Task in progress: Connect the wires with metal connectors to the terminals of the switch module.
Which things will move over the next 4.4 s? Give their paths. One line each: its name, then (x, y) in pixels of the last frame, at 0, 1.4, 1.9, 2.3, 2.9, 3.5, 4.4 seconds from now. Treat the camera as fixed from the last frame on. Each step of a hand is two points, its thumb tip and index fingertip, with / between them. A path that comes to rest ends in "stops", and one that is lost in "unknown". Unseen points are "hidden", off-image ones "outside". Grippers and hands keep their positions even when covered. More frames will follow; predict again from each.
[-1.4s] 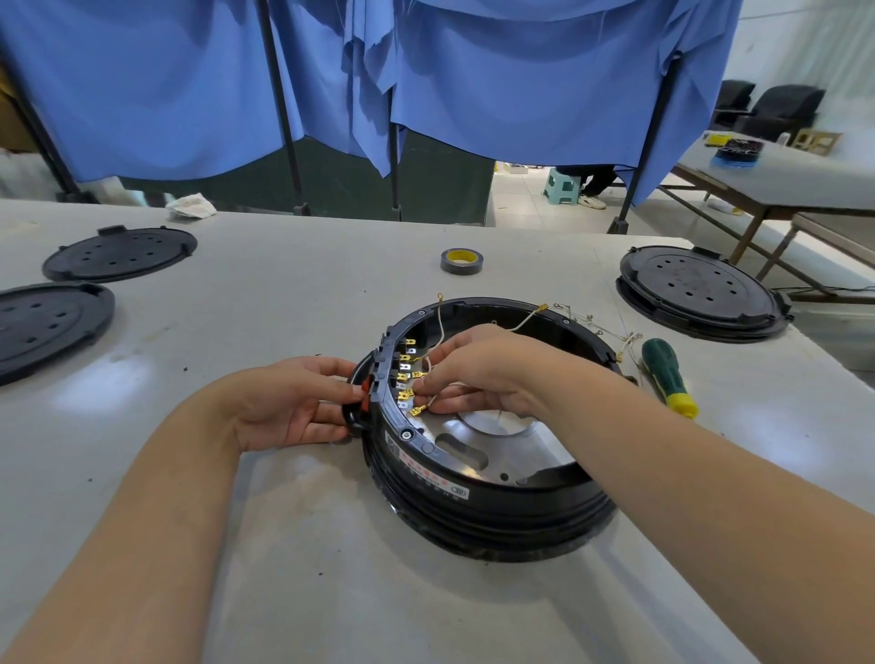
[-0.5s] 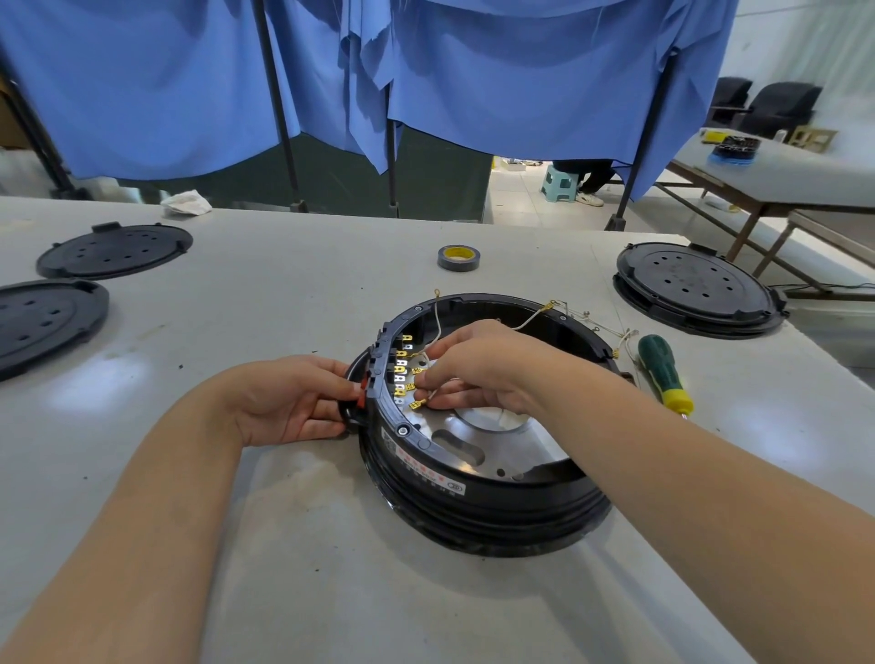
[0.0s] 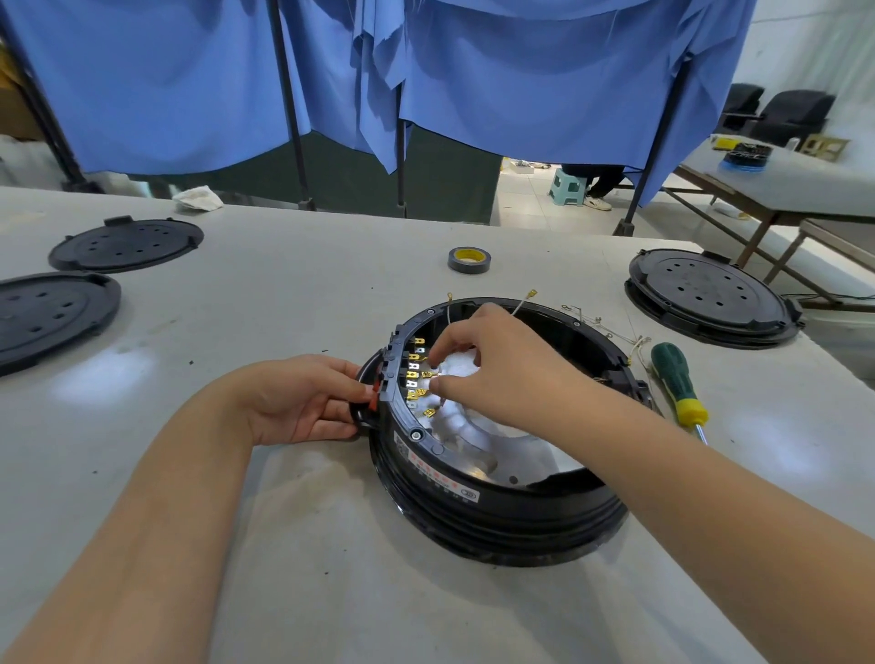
white wire with brass spade connectors: (443, 400) (432, 414) (433, 414) (431, 414) (427, 409) (429, 412) (432, 418)
right hand: (421, 382)/(421, 367) (423, 388)/(415, 393) (425, 390)/(418, 396) (423, 390)/(417, 398) (429, 389)/(420, 397) (424, 388)/(418, 376) (421, 415)/(421, 420)

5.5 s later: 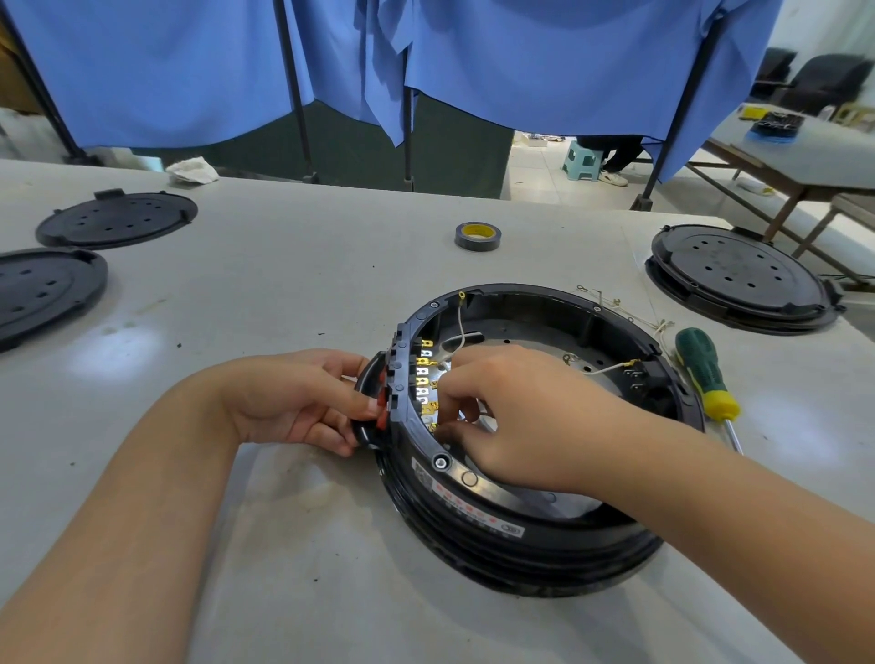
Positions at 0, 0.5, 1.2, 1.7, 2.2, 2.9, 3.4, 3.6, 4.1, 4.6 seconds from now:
round black cooker base housing: (530, 441) (528, 442) (526, 477) stops
white wire with brass spade connectors: (440, 426) (438, 426) (419, 446) (418, 446) (416, 444) (410, 440) (453, 448) (448, 447) (449, 445) (479, 455)
left hand: (374, 420)/(400, 400) (375, 428)/(401, 400) (360, 419)/(385, 402) (352, 447)/(388, 397) (351, 449)/(396, 405) (352, 446)/(396, 404) (377, 413)/(399, 398) (380, 428)/(401, 396) (375, 412)/(395, 395) (376, 410)/(399, 395)
right hand: (430, 426)/(447, 433) (426, 420)/(443, 430) (420, 437)/(432, 446) (418, 434)/(428, 445) (428, 435)/(437, 445) (419, 422)/(423, 436) (425, 418)/(442, 405) (409, 425)/(424, 411) (428, 414)/(438, 424) (421, 418)/(436, 431)

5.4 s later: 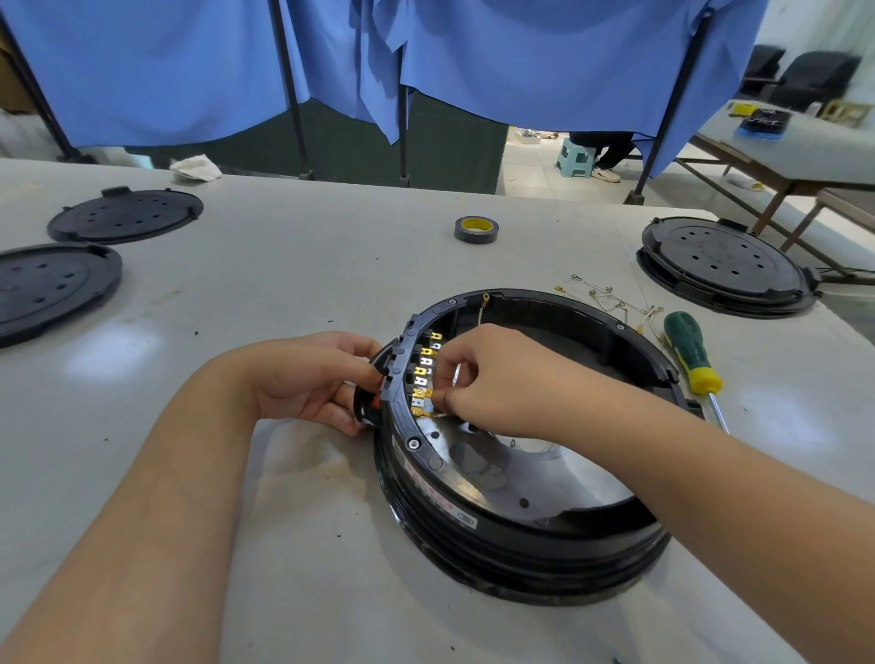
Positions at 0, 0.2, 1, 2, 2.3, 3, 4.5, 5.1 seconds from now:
white wire with brass spade connectors: (447, 412) (447, 412) (447, 412) (448, 411) (431, 411) (433, 413) (492, 436) (492, 436)
right hand: (431, 391)/(438, 403) (431, 392)/(435, 403) (447, 394)/(438, 406) (444, 384)/(439, 395) (425, 386)/(424, 393) (432, 386)/(429, 400) (439, 373)/(430, 376) (440, 368)/(436, 377)

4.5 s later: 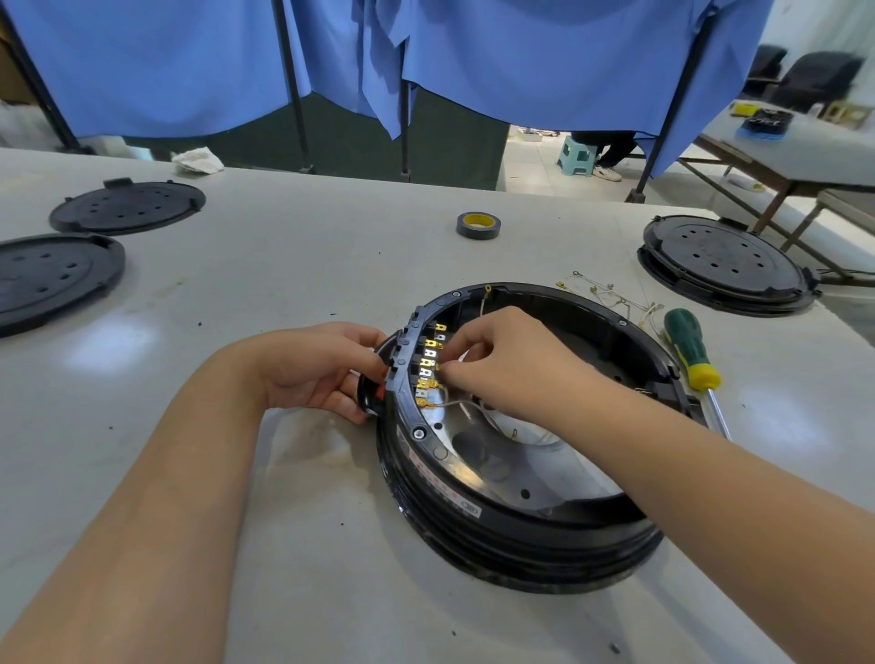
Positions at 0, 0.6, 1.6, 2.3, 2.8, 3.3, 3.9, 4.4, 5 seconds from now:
white wire with brass ring terminal: (483, 305) (480, 303) (477, 330) (477, 328) (476, 326) (475, 327) (476, 329) (478, 327) (481, 334)
left hand: (395, 383)/(416, 368) (395, 380)/(412, 367) (393, 379)/(412, 370) (396, 380)/(413, 369) (394, 383)/(413, 366) (394, 385)/(416, 363) (392, 382)/(400, 375) (452, 314)/(458, 290) (439, 317)/(457, 297)
right hand: (442, 365)/(433, 368) (443, 361)/(438, 370) (434, 366)/(446, 374) (443, 366)/(442, 371) (444, 363)/(440, 368) (440, 363)/(438, 365) (448, 359)/(458, 375) (493, 307)/(490, 340) (491, 322)/(486, 339)

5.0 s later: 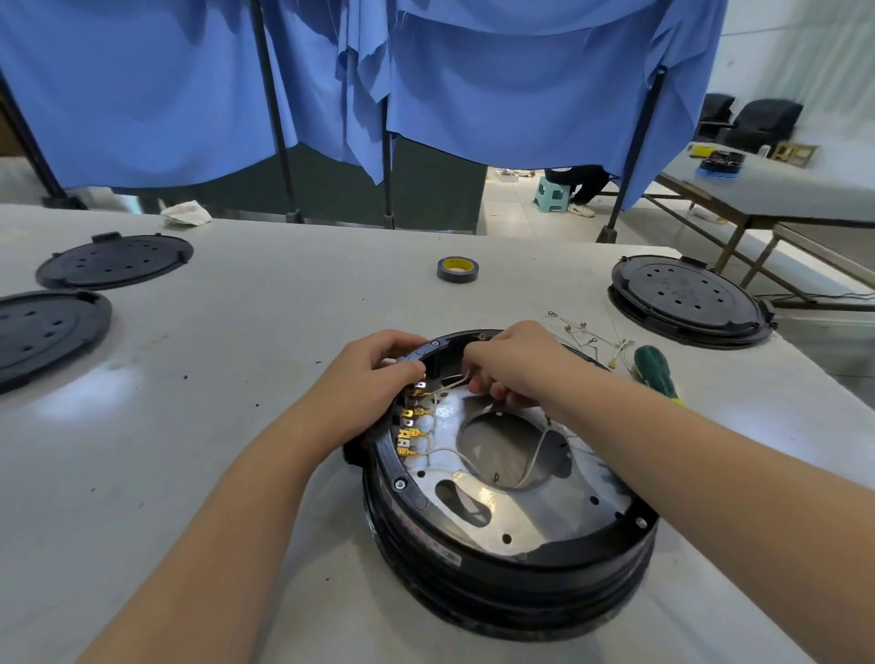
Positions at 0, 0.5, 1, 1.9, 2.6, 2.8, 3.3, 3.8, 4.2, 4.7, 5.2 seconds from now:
round black cooker base housing: (507, 479) (508, 480) (509, 480) (505, 480) (506, 469) (506, 469) (506, 469) (498, 467) stops
white wire with brass spade connectors: (522, 481) (522, 481) (528, 473) (510, 433) (507, 437) (519, 431) (521, 428) (542, 398) (542, 406) (538, 413) (538, 413)
left hand: (420, 364)/(437, 344) (421, 364)/(435, 344) (419, 363)/(436, 344) (416, 362)/(433, 346) (457, 342)/(477, 317) (557, 385)/(564, 368) (550, 389)/(561, 387) (607, 410)/(602, 425) (584, 413)/(604, 421) (580, 426)/(605, 435) (580, 421)/(602, 431)
right hand: (470, 367)/(466, 384) (485, 373)/(473, 393) (530, 408)/(527, 395) (524, 375)/(518, 382) (516, 404)/(510, 404) (528, 389)/(524, 388) (561, 390)/(555, 386) (614, 389)/(578, 343) (613, 385)/(580, 346) (612, 380)/(578, 347) (612, 378)/(577, 347)

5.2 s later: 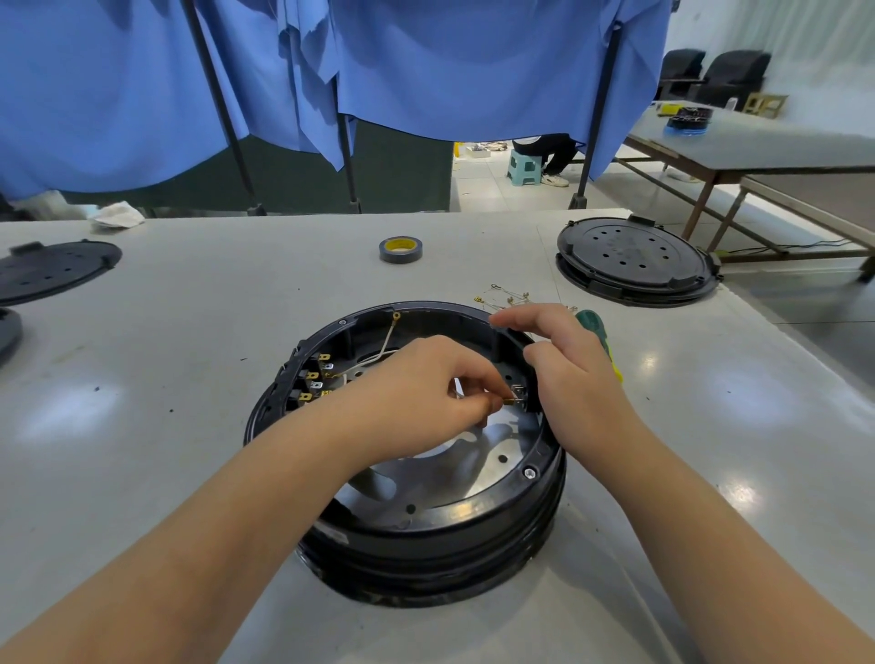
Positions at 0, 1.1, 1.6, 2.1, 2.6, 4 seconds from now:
round black cooker base housing: (410, 450) (410, 450) (420, 452) (420, 452) (419, 452) (430, 446)
white wire with brass spade connectors: (462, 390) (468, 391) (443, 397) stops
small thermostat with white wire leads: (509, 297) (509, 297) (509, 297) (509, 297) (509, 297) (498, 311)
left hand: (497, 396)/(521, 403) (513, 398)/(515, 412) (390, 312)/(407, 313) (333, 343)/(343, 308) (332, 342)/(350, 324) (333, 341)/(354, 329)
right hand: (531, 348)/(490, 318) (524, 338)/(490, 306) (584, 303)/(564, 292) (542, 325)/(537, 324) (541, 365)/(541, 377) (496, 288)/(490, 292)

